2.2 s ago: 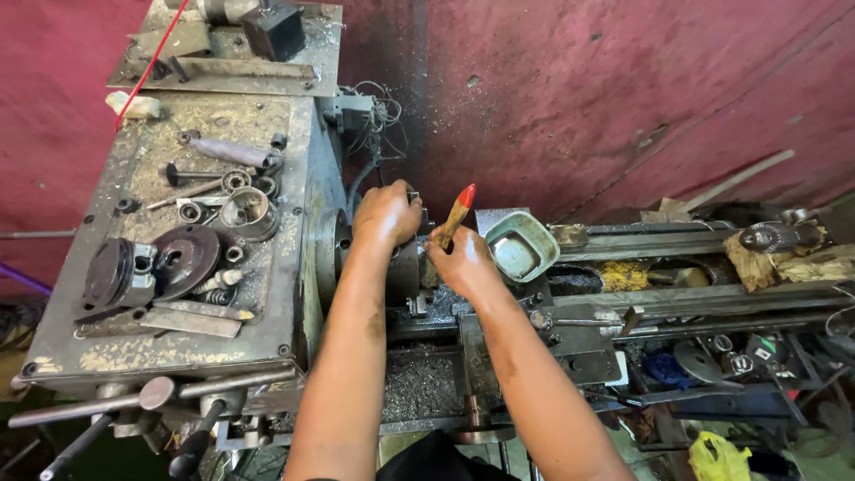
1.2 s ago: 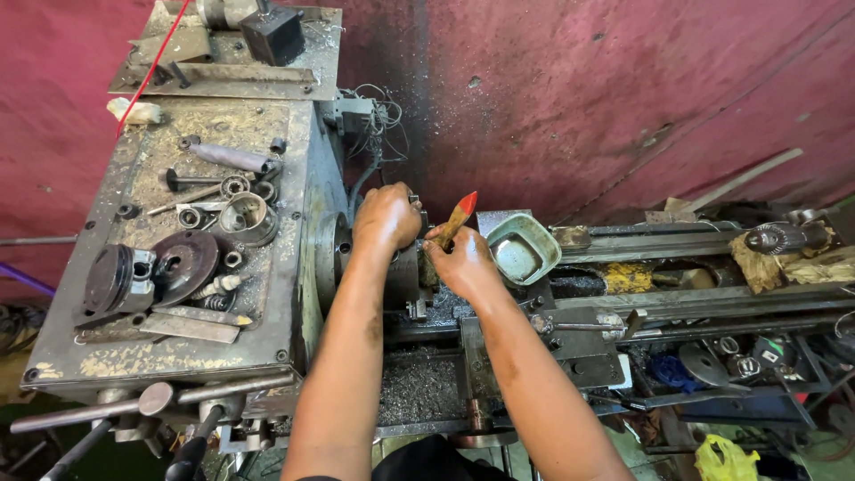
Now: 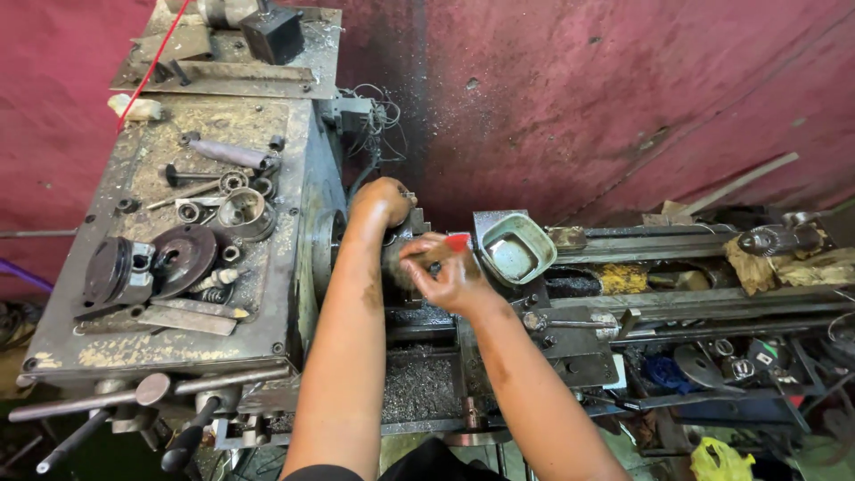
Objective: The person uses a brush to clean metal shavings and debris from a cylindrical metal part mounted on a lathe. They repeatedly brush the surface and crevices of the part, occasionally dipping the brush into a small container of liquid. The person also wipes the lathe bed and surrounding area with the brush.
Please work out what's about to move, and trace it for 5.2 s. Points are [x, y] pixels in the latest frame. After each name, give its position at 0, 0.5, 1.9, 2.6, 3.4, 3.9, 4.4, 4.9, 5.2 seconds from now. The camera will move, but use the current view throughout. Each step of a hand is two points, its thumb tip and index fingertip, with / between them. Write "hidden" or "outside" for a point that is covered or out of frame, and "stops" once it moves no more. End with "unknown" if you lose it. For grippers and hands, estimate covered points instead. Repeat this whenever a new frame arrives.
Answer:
wooden brush with red tip: [427, 257] [435, 258] [453, 225] [428, 225] [406, 280] [411, 250] [438, 225] [415, 263] [411, 270]
left hand: [412, 199]/[411, 198] [411, 202]/[410, 196] [413, 251]/[411, 249] [413, 296]/[411, 289] [354, 215]/[380, 206] [415, 189]/[416, 189] [423, 176]/[415, 193] [426, 192]/[408, 203] [422, 188]/[407, 201]
right hand: [405, 257]/[399, 259] [407, 249]/[400, 243] [432, 225]/[439, 216] [413, 246]/[416, 242] [395, 265]/[383, 256] [393, 267]/[398, 266] [414, 229]/[432, 239] [404, 284]/[406, 283] [403, 291]/[411, 295]

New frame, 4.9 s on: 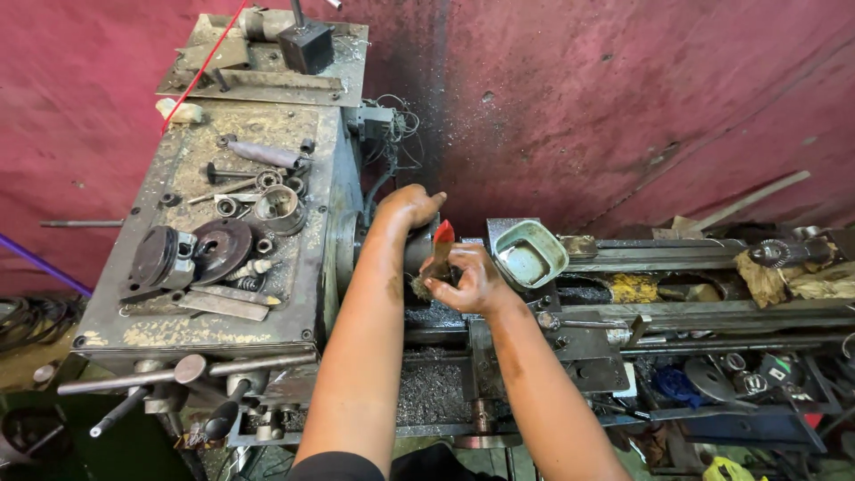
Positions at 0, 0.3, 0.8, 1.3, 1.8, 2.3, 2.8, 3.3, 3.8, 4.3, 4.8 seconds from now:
wooden brush with red tip: [436, 259] [432, 266] [488, 217] [463, 229] [472, 219] [463, 216] [458, 210] [479, 193] [480, 216] stops
left hand: [444, 195]/[425, 207] [440, 191]/[425, 205] [435, 183]/[424, 201] [436, 180]/[422, 199] [434, 177]/[421, 200] [428, 169]/[419, 199] [429, 171]/[419, 201] [424, 164]/[420, 203] [429, 200]/[414, 206] stops
right hand: [425, 278]/[427, 278] [424, 286]/[431, 290] [452, 226]/[466, 236] [443, 231]/[449, 222] [449, 223]/[451, 201] [444, 222]/[456, 220] [438, 207]/[450, 200] [460, 190]/[462, 176] [469, 220]/[472, 212] [470, 224]/[469, 218] [468, 224]/[465, 217]

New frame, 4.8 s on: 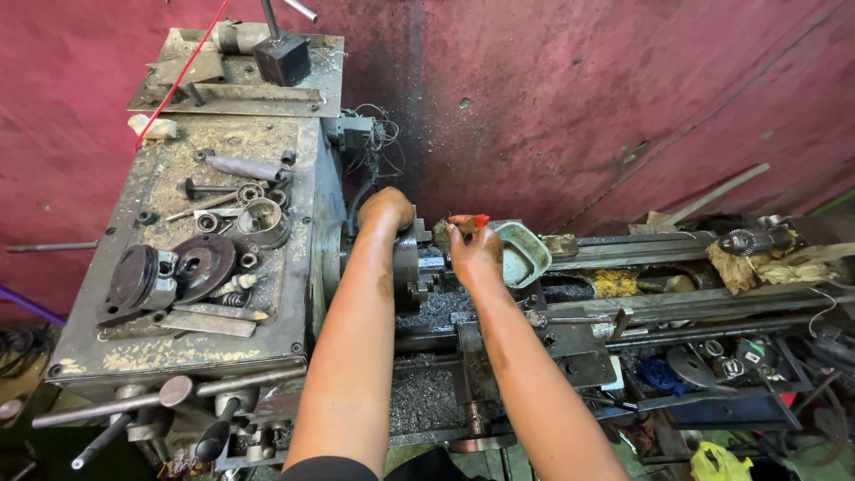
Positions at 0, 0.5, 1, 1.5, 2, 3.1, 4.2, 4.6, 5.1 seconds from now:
wooden brush with red tip: [462, 228] [463, 230] [461, 229] [460, 230] [460, 229] [444, 230] [462, 235] [479, 234] [466, 240]
left hand: [411, 214]/[398, 214] [410, 213]/[398, 213] [408, 217]/[398, 213] [418, 208]/[401, 209] [411, 206]/[400, 211] [411, 202]/[403, 212] [416, 203]/[403, 210] [418, 227]/[413, 213] [424, 298]/[423, 280]
right hand: [451, 230]/[448, 223] [452, 230]/[449, 224] [451, 229]/[449, 223] [449, 229]/[446, 223] [449, 228]/[446, 223] [438, 230]/[436, 223] [455, 227]/[452, 231] [482, 221]/[471, 224] [465, 224]/[455, 234]

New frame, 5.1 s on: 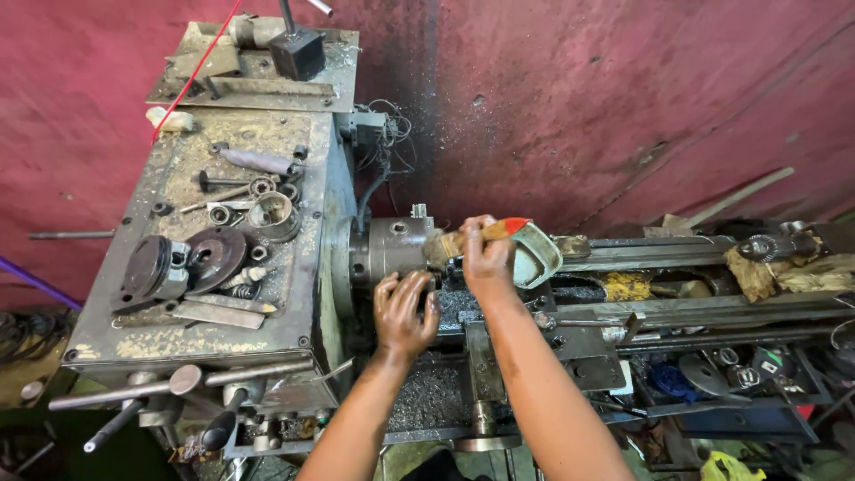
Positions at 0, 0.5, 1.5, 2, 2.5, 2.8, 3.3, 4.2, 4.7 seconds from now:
wooden brush with red tip: [474, 238] [450, 257] [431, 272] [417, 292] [451, 268] [450, 269] [456, 255] [466, 250] [466, 243]
left hand: [430, 294]/[430, 277] [405, 286]/[413, 277] [418, 183]/[430, 219] [422, 188]/[434, 221] [426, 188]/[429, 217] [433, 192]/[430, 219] [434, 196]/[429, 225] [407, 248]/[398, 232] [411, 248]/[397, 229]
right hand: [474, 222]/[463, 231] [422, 261]/[433, 253] [414, 267]/[406, 255] [403, 298]/[390, 289] [436, 263]/[427, 258] [433, 263]/[425, 257] [437, 262]/[443, 263] [446, 263]/[444, 258] [453, 265]/[461, 263]

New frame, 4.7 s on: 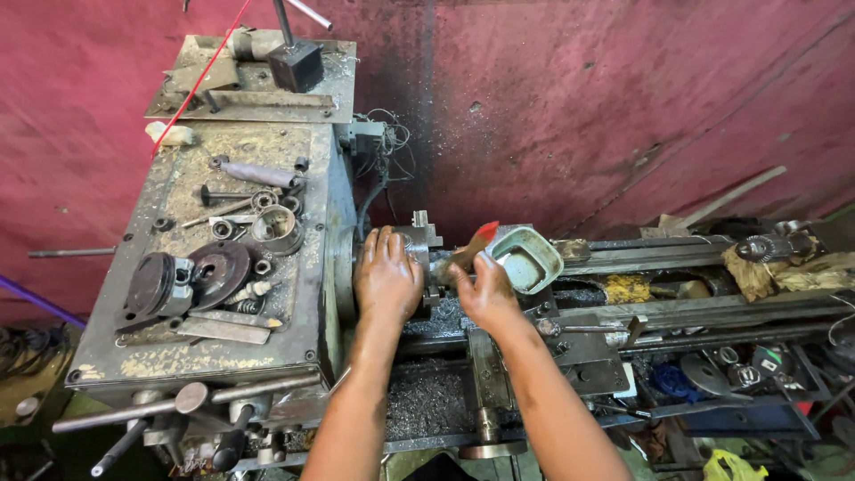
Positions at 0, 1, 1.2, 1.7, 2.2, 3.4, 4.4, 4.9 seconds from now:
wooden brush with red tip: [469, 251] [455, 253] [454, 252] [441, 284] [413, 292] [451, 211] [460, 195] [474, 205]
left hand: [414, 257]/[400, 239] [417, 253]/[397, 232] [425, 255]/[399, 234] [416, 288]/[402, 265] [424, 307]/[403, 291] [435, 271]/[403, 239] [420, 232]/[423, 226] [424, 239]/[421, 225]
right hand: [457, 274]/[464, 272] [443, 266]/[454, 266] [441, 264]/[453, 266] [433, 279]/[426, 276] [414, 278]/[401, 275] [427, 218]/[435, 219] [442, 219]/[448, 210] [457, 213]/[461, 204]

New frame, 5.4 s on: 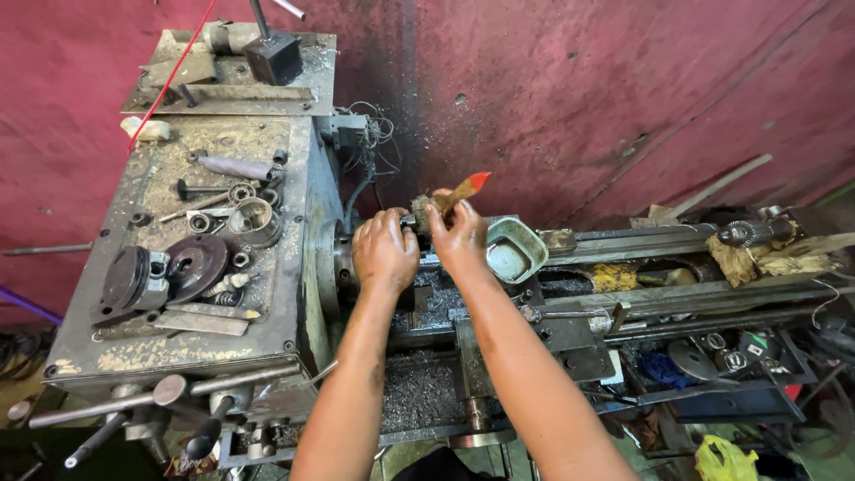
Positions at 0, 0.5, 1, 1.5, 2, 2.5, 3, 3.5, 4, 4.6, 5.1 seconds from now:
wooden brush with red tip: [450, 198] [465, 202] [474, 212] [464, 217] [462, 218] [458, 217] [453, 227] [414, 248] [410, 275] [431, 251] [431, 234]
left hand: [409, 232]/[404, 218] [408, 234]/[404, 220] [410, 252]/[408, 233] [410, 252]/[407, 234] [411, 253]/[408, 234] [410, 252]/[408, 235] [417, 278]/[411, 258] [420, 295]/[415, 276] [424, 298]/[405, 280] [420, 277]/[409, 289] [421, 296]/[414, 305]
right hand: [432, 208]/[438, 198] [450, 211]/[448, 209] [453, 220]/[452, 222] [444, 224]/[443, 226] [444, 228]/[440, 229] [438, 234]/[439, 235] [422, 226]/[429, 217] [398, 240]/[388, 240] [402, 266]/[399, 262] [410, 262]/[395, 254] [411, 242]/[403, 232]

